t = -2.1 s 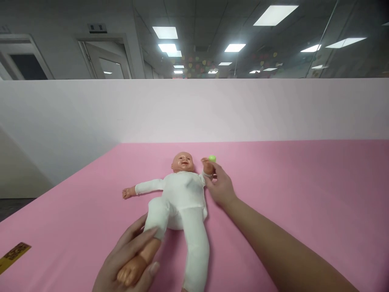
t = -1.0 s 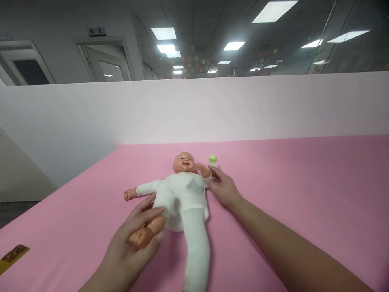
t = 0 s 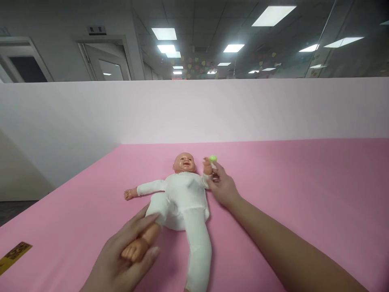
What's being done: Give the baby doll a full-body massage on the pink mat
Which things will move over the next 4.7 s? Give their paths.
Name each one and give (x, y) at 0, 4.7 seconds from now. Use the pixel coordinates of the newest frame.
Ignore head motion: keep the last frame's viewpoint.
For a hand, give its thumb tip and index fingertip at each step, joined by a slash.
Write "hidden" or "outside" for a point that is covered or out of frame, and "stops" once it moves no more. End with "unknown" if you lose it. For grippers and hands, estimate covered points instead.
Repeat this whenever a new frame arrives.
left hand: (155, 243)/(157, 215) (182, 183)/(184, 176)
right hand: (209, 179)/(213, 163) (208, 272)/(207, 238)

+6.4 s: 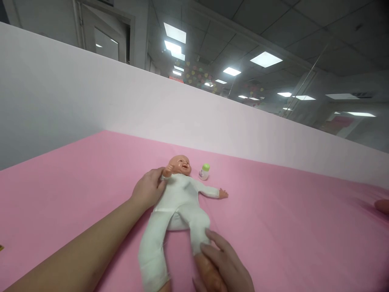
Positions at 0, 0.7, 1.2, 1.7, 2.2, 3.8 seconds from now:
left hand: (165, 179)/(166, 172) (170, 186)/(179, 178) unknown
right hand: (202, 267)/(203, 242) (191, 220)/(191, 199) (209, 274)/(208, 245) unknown

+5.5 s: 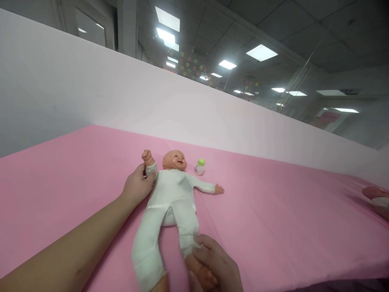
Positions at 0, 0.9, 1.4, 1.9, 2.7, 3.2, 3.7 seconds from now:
left hand: (154, 172)/(152, 171) (159, 179)/(164, 170) (141, 171)/(140, 168) (152, 174)/(152, 168) (159, 183)/(169, 172) (143, 171)/(139, 170) (147, 165)/(144, 165)
right hand: (191, 265)/(194, 249) (193, 221)/(193, 218) unknown

